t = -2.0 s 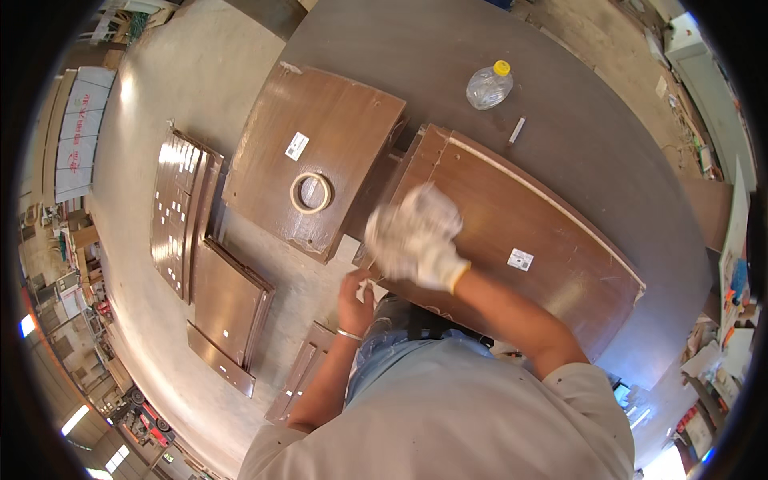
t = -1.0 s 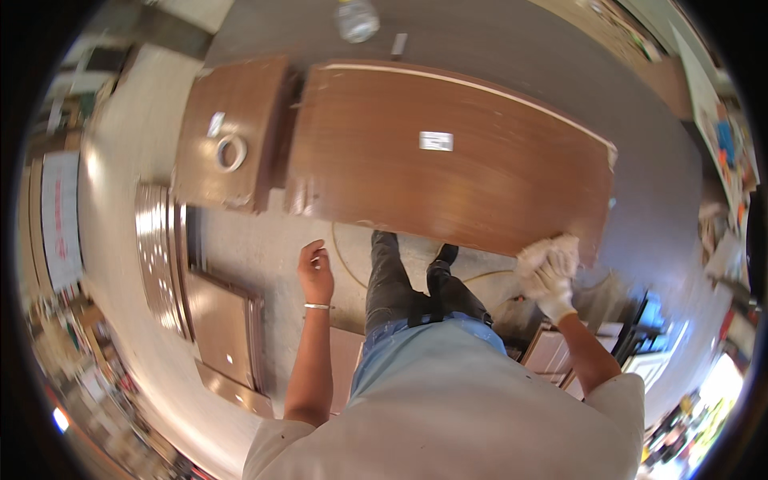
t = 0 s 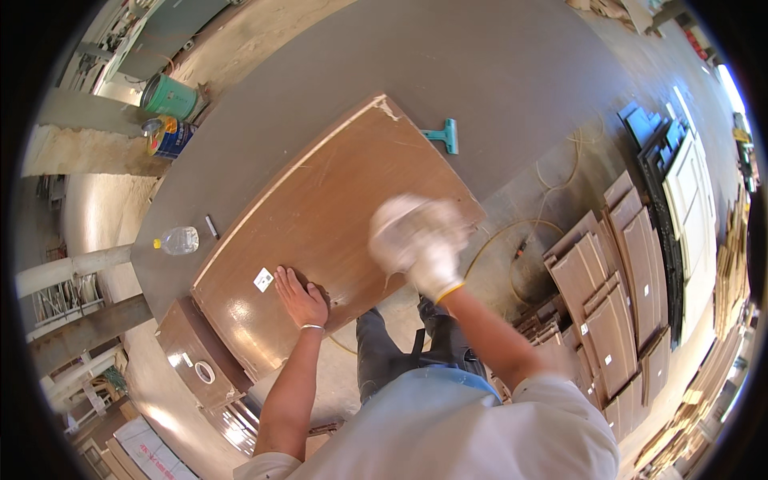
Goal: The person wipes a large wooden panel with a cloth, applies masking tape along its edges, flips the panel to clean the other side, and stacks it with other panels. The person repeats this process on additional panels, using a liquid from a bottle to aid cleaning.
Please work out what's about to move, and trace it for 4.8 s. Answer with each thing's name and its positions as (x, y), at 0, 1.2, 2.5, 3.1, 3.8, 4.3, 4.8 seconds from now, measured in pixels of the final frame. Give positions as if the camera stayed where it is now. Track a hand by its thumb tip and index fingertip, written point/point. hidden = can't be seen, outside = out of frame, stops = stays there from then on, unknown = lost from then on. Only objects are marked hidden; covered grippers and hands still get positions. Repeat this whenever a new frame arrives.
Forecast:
off-white wiping cloth: (415, 230) (363, 165) (232, 293) (251, 230) (316, 211) (448, 199) (470, 190)
left hand: (310, 285)/(288, 268) (320, 290)/(296, 274) (336, 282)/(309, 266) (343, 279)/(323, 262) (343, 284)/(320, 265) (341, 336)/(315, 312) (320, 345)/(294, 324)
right hand: (414, 247)/(417, 231) (351, 162)/(357, 164) (240, 302)/(230, 302) (253, 246)/(258, 244) (307, 241)/(300, 229) (417, 209)/(421, 193) (463, 214)/(459, 211)

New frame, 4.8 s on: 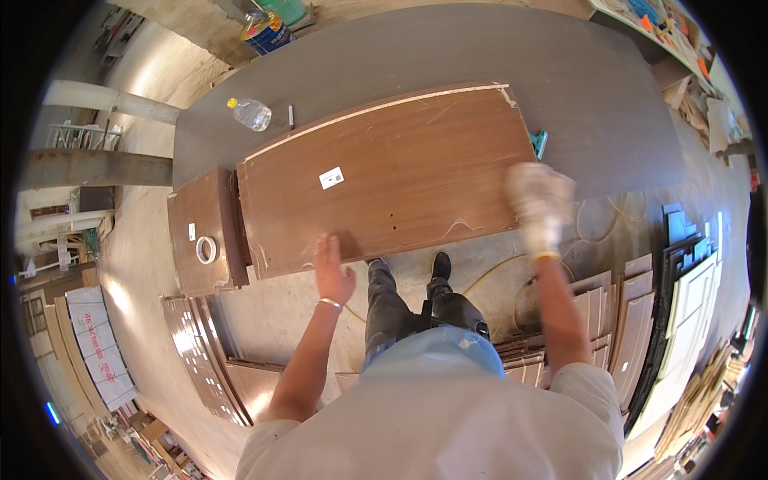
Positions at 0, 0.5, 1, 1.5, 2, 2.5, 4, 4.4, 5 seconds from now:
off-white wiping cloth: (539, 192) (554, 220) (554, 209) (555, 214) (575, 205) (577, 206) (500, 338) (496, 340) (508, 349)
large brown wooden panel: (382, 178) (382, 178) (382, 178) (388, 175) (414, 200) (408, 201) (365, 105) (389, 183) (389, 201)
left hand: (345, 269)/(333, 236) (382, 245)/(381, 208) (382, 239)/(378, 210) (301, 229)/(285, 231) (310, 286)/(299, 290) (446, 263)/(446, 237) (303, 61)/(267, 73) (334, 117)/(297, 129) (360, 122)/(338, 135)
right hand: (526, 209)/(522, 206) (561, 225)/(559, 223) (553, 206)/(552, 211) (557, 207)/(557, 213) (576, 194)/(576, 200) (585, 195)/(581, 200) (510, 348)/(511, 340) (511, 346)/(507, 337) (525, 355)/(525, 347)

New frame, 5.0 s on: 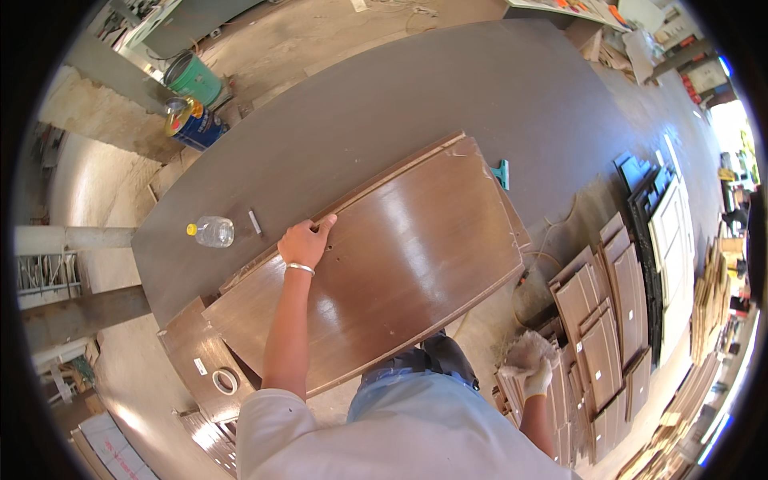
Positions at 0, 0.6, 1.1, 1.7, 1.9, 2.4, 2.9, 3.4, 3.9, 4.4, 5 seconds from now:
off-white wiping cloth: (529, 356) (402, 319) (451, 262) (459, 154) (482, 204) (428, 167) (478, 180) (454, 173) (238, 286) (240, 295) (268, 348)
left hand: (336, 219)/(315, 235) (332, 281)/(319, 265) (335, 306)/(318, 288) (344, 312)/(324, 295) (345, 313)/(325, 295) (344, 311)/(322, 294) (341, 309)/(321, 291) (362, 307)/(340, 287) (380, 297)/(363, 281) (383, 290)/(361, 272) (376, 280)/(351, 266)
right hand: (545, 356)/(542, 349) (403, 343)/(391, 323) (456, 273)/(455, 258) (434, 166)/(446, 144) (460, 203)/(465, 183) (406, 186)/(401, 184) (456, 200)/(458, 188) (427, 195)/(434, 176) (246, 314)/(234, 298) (258, 327)/(250, 317) (274, 360)/(267, 352)

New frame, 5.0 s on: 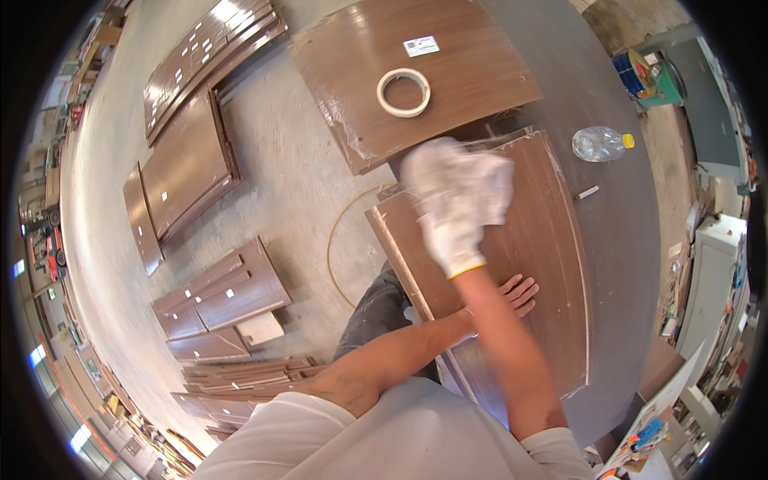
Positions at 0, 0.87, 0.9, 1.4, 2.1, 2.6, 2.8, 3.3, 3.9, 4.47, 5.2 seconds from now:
off-white wiping cloth: (457, 182) (353, 239) (351, 242) (409, 282) (443, 370) (468, 402) (469, 454) (471, 400) (503, 447) (508, 400) (514, 403)
large brown wooden panel: (498, 270) (498, 270) (498, 270) (498, 270) (498, 270) (498, 270) (498, 270) (498, 270) (498, 270) (541, 310) (543, 256)
left hand: (512, 322)/(531, 299) (489, 347)/(510, 330) (478, 357)/(500, 341) (358, 227)/(353, 199) (366, 192)/(354, 208) (380, 245)/(373, 254) (388, 296)/(386, 297) (398, 295)/(436, 282) (433, 290)/(463, 287) (539, 371)/(552, 369) (477, 77)/(507, 116)
right hand: (439, 189)/(447, 176) (365, 240)/(357, 230) (379, 232)/(369, 220) (396, 296)/(392, 277) (408, 367)/(419, 345) (438, 397)/(446, 386) (458, 446)/(461, 443) (461, 389)/(470, 377) (496, 454)/(498, 445) (523, 397)/(518, 392) (608, 374)/(611, 363)

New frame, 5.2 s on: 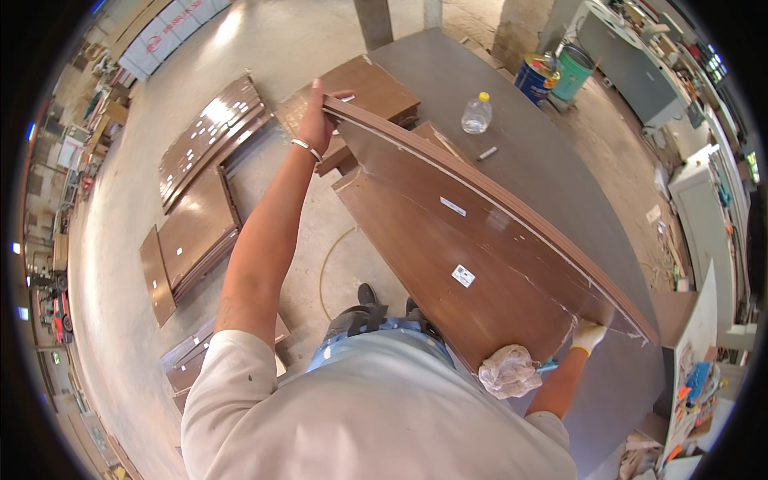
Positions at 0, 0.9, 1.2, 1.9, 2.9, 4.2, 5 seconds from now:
large brown wooden panel: (480, 222) (489, 215) (490, 218) (436, 236) (198, 226) (185, 247) (188, 250)
left hand: (331, 83)/(354, 95) (331, 65)/(337, 79) (327, 93)/(337, 103) (301, 194)/(322, 192) (171, 320)/(182, 325) (192, 310)/(201, 310) (211, 307)/(219, 311)
right hand: (601, 311)/(601, 303) (693, 386)/(693, 364) (620, 308)/(619, 298) (576, 238)/(573, 231) (235, 131)/(240, 132) (194, 200)/(194, 200) (194, 220)/(197, 212)

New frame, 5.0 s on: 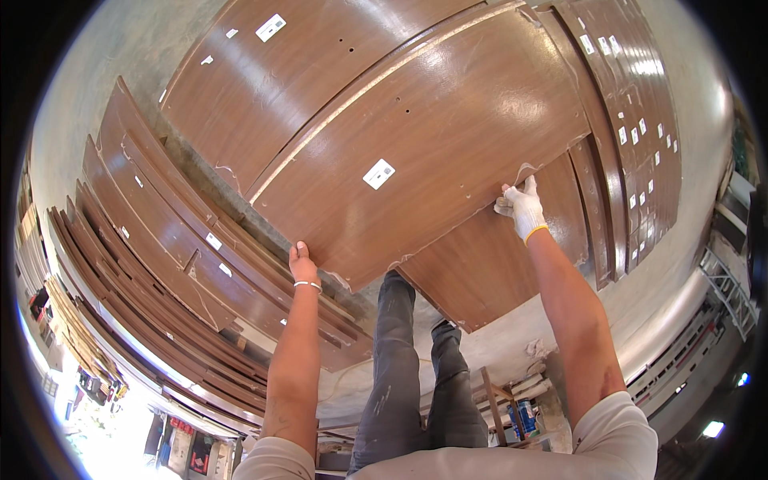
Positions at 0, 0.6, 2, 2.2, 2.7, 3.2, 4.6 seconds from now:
left hand: (300, 240)/(298, 242) (298, 241)/(292, 244) (353, 326)/(350, 320) (394, 339)/(389, 331) (516, 391)/(515, 390) (445, 455)/(444, 453) (438, 459)/(447, 459)
right hand: (506, 188)/(522, 172) (507, 191)/(530, 175) (441, 376)/(439, 361) (454, 409)/(455, 397) (351, 425)/(348, 420) (378, 433)/(376, 426) (379, 474)/(377, 474)

